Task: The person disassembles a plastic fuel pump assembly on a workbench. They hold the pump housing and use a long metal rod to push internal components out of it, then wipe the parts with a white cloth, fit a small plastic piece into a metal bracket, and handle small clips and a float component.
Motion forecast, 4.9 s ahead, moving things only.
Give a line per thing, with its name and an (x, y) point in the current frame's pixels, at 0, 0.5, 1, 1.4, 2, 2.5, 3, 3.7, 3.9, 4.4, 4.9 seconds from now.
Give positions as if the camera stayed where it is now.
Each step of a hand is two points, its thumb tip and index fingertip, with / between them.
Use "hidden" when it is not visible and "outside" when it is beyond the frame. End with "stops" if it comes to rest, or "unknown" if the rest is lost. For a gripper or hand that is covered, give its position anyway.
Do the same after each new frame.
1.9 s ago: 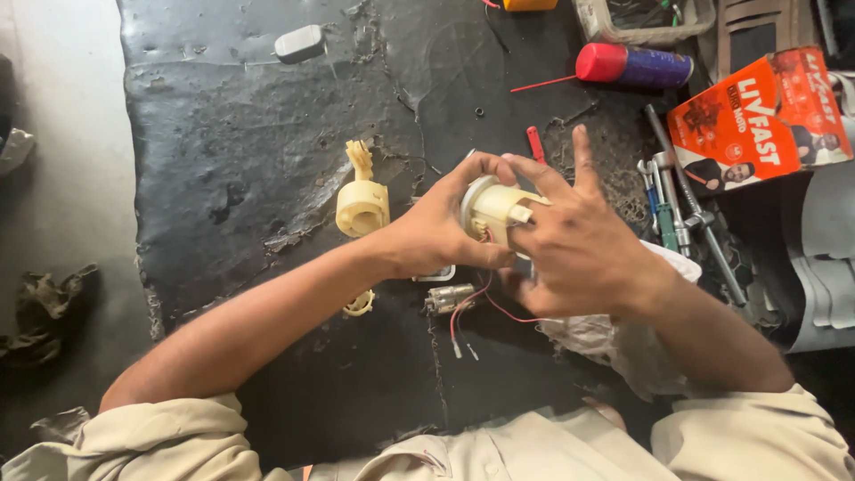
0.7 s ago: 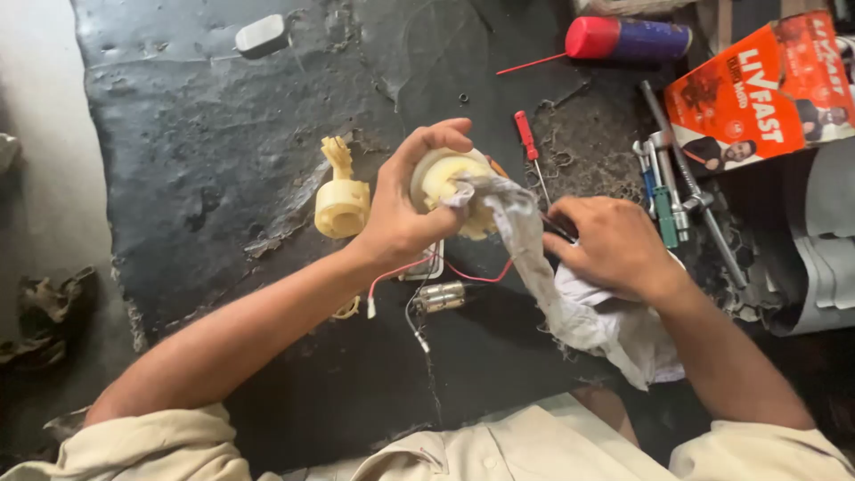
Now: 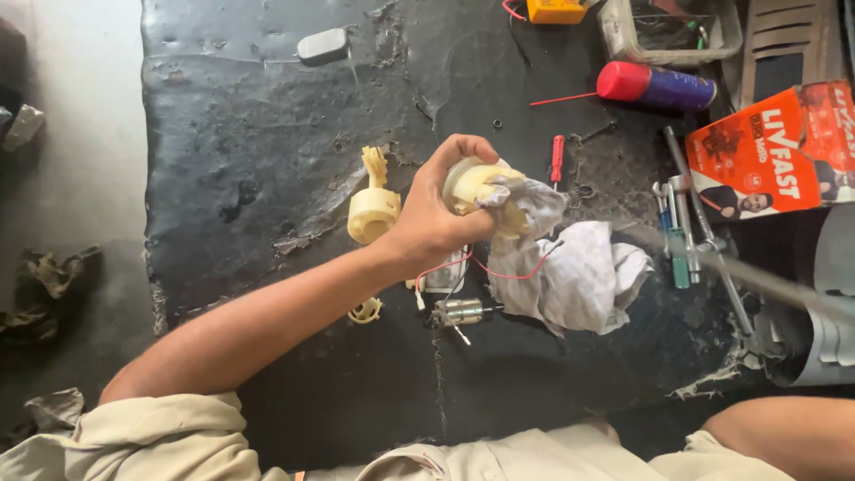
cream plastic fuel pump housing with wires: (481, 187) (501, 201) (503, 198) (506, 195) (501, 182) (501, 177) (493, 171) (474, 147) (481, 156) (482, 168) (462, 149)
white cloth: (572, 271) (570, 276) (570, 276) (570, 276) (570, 276) (570, 276) (570, 276) (570, 276) (570, 276) (570, 276) (551, 265)
long screwdriver with orange and black handle: (630, 278) (689, 313) (693, 306) (721, 271) (723, 285) (683, 322) (677, 324) (606, 349) (651, 327) (591, 346) (668, 329)
left hand: (493, 218)/(493, 163) (517, 251)/(511, 169) (514, 248)/(515, 167) (514, 245)/(519, 160) (507, 230)/(517, 138) (505, 232)/(520, 146) (497, 221)/(514, 139) (469, 200)/(499, 107) (473, 205)/(493, 83) (470, 221)/(493, 115) (464, 215)/(477, 97)

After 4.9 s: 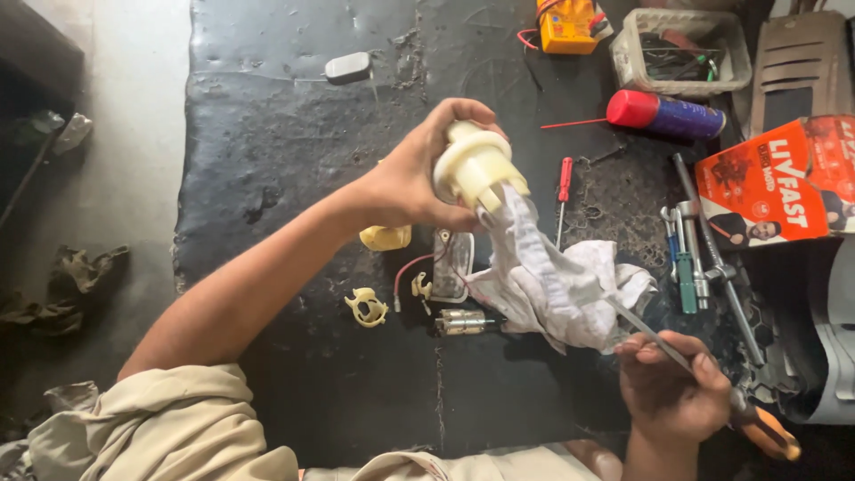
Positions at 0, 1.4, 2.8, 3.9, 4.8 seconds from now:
cream plastic fuel pump housing with wires: (478, 167) (490, 178) (474, 244) (473, 204) (470, 146)
white cloth: (558, 283) (579, 272) (559, 287) (569, 286) (573, 282)
long screwdriver with orange and black handle: (675, 355) (680, 348) (675, 351) (655, 367) (609, 348)
left hand: (477, 227)/(495, 122) (494, 234)/(500, 122) (452, 279)/(506, 203) (454, 240)/(503, 163) (480, 170)/(452, 102)
right hand: (702, 366)/(662, 338) (709, 358)/(687, 340) (731, 404)/(679, 343) (680, 399)/(659, 351) (638, 341)/(586, 307)

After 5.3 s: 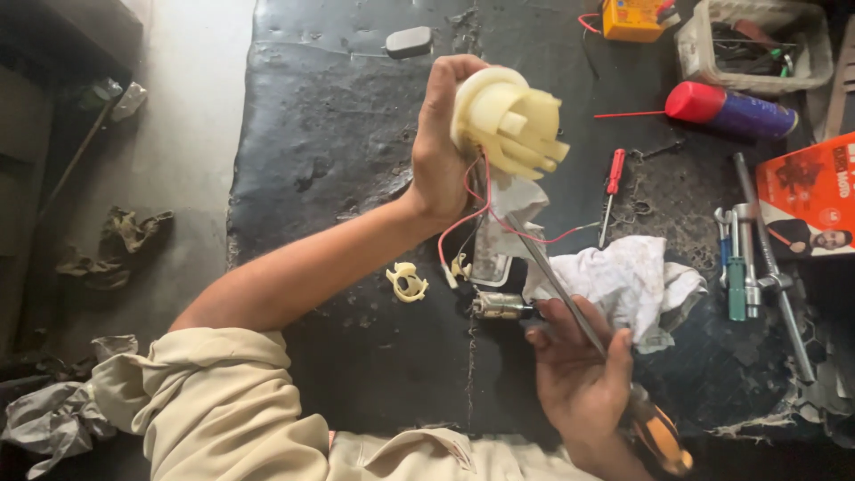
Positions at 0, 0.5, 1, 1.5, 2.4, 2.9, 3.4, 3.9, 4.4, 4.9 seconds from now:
cream plastic fuel pump housing with wires: (508, 123) (527, 138) (507, 130) (522, 137) (524, 168) (515, 152) (476, 101) (471, 102) (478, 111) (485, 121)
white cloth: (612, 283) (612, 276) (612, 273) (630, 277) (635, 285) (623, 283) (646, 277) (635, 276) (630, 276) (609, 280)
long screwdriver with orange and black handle: (594, 341) (655, 351) (686, 358) (659, 365) (614, 365) (592, 355) (596, 338) (620, 347) (643, 354) (640, 360)
left hand: (435, 71)/(484, 74) (480, 102)/(501, 96) (454, 64)/(503, 57) (495, 79)/(527, 86) (528, 116)/(522, 110) (512, 93)/(514, 90) (435, 18)/(480, 42) (428, 22)/(472, 41) (452, 23)/(492, 54) (451, 24)/(498, 62)
right hand: (634, 338)/(583, 301) (703, 350)/(644, 327) (744, 394)/(687, 365) (736, 411)/(694, 367) (622, 359)/(597, 330) (610, 358)/(584, 329) (606, 353)/(591, 328) (635, 363)/(612, 335) (677, 377)/(642, 358) (664, 361)/(627, 345)

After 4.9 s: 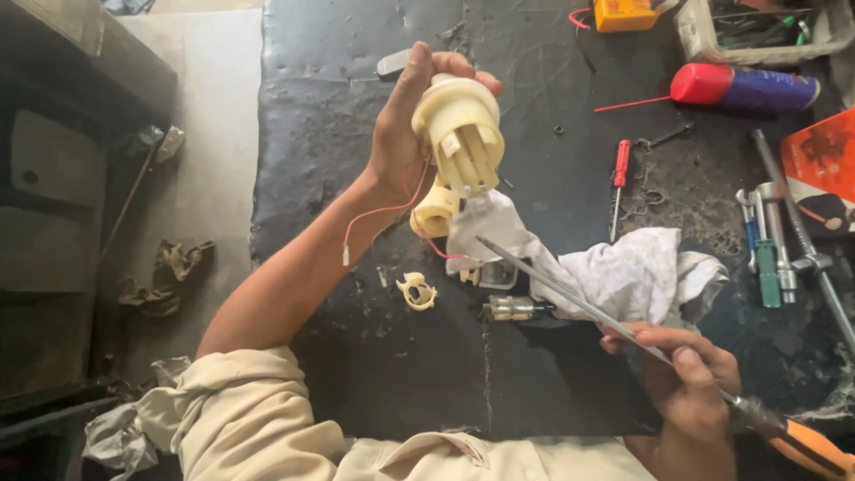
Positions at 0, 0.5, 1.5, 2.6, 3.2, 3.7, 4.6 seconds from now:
cream plastic fuel pump housing with wires: (461, 131) (468, 233) (510, 187) (493, 163) (500, 179) (501, 180) (487, 168)
white cloth: (621, 274) (625, 281) (632, 270) (630, 282) (640, 277) (642, 278) (647, 269)
long screwdriver with orange and black handle: (661, 355) (675, 371) (602, 344) (661, 324) (566, 333) (576, 340) (647, 342)
left hand: (414, 46)/(467, 73) (503, 179)/(503, 200) (511, 149)/(512, 148) (483, 102)/(497, 124) (500, 121)/(499, 146) (498, 122)/(505, 149) (473, 111)/(490, 120)
right hand: (687, 355)/(646, 340) (676, 363)/(641, 345) (605, 339)/(592, 312) (710, 398)/(694, 356) (564, 327)/(554, 295) (584, 362)/(555, 336) (652, 329)/(626, 331)

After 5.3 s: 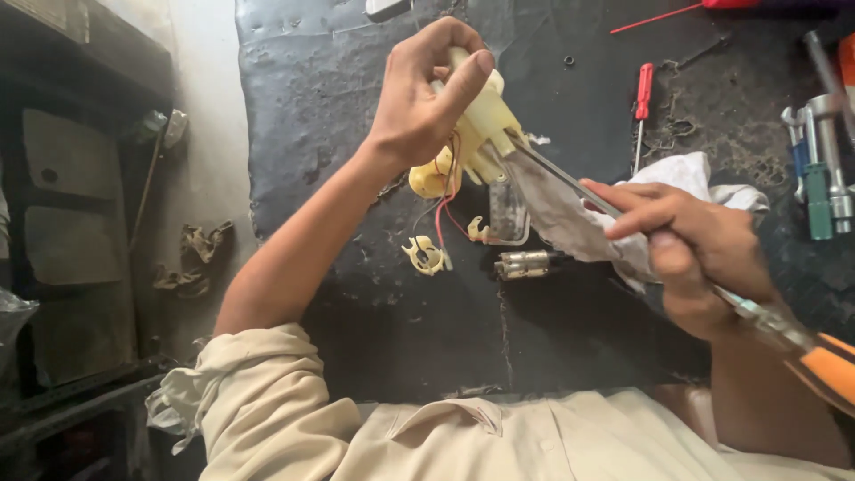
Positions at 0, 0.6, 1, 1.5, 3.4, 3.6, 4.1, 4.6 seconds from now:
cream plastic fuel pump housing with wires: (481, 118) (472, 99) (457, 96) (427, 90) (430, 101) (445, 100) (464, 106) (464, 117)
white cloth: (648, 200) (662, 215) (644, 204) (630, 218) hidden (680, 180) (606, 169) (606, 169)
long screwdriver with orange and black handle: (675, 261) (575, 292) (594, 283) (621, 306) hidden (707, 120) (623, 87) (623, 87)
small black rubber O-ring: (569, 60) (569, 60) (569, 60) (569, 60) (569, 60) (569, 60) (550, 69) hidden
left hand: (483, 59)/(477, 55) (462, 35)/(456, 39) (444, 29)/(434, 57) (419, 27)/(426, 28) (391, 32)/(435, 37) (406, 40)/(452, 39) (412, 52)/(466, 42) (419, 65)/(475, 53)
right hand: (651, 232)/(618, 228) (564, 293)/(552, 262) (591, 275)/(566, 240) (612, 283)/(594, 284) unknown

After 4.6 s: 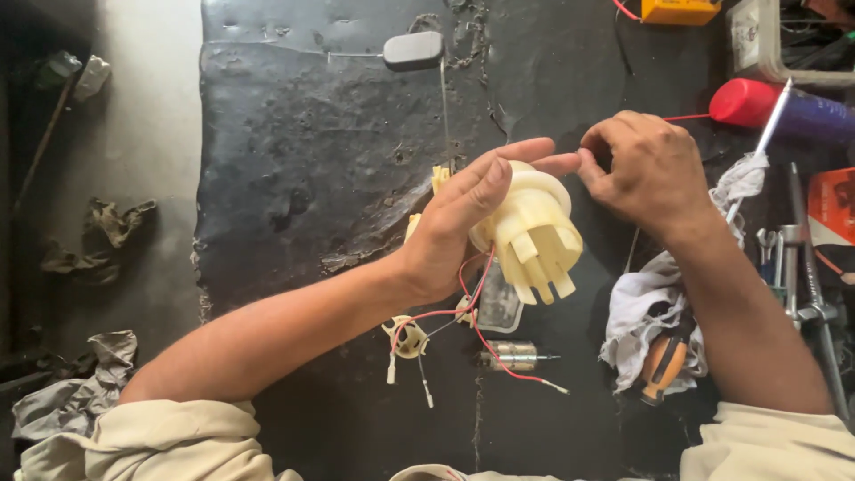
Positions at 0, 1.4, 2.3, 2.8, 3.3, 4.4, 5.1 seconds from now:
cream plastic fuel pump housing with wires: (529, 227) (532, 220) (536, 219) (522, 213) (515, 225) (649, 129) (581, 152)
small black rubber O-ring: hidden (564, 267) (547, 256) (539, 251) (533, 263) hidden hidden
left hand: (499, 164)/(550, 146) (492, 146)/(539, 142) (493, 149)/(539, 142) (480, 130)/(547, 133) (482, 139)/(562, 151) (374, 117)/(480, 80) (507, 206)/(489, 179)
right hand: (582, 154)/(593, 149) (556, 287)/(596, 280) (551, 273)/(564, 259) unknown

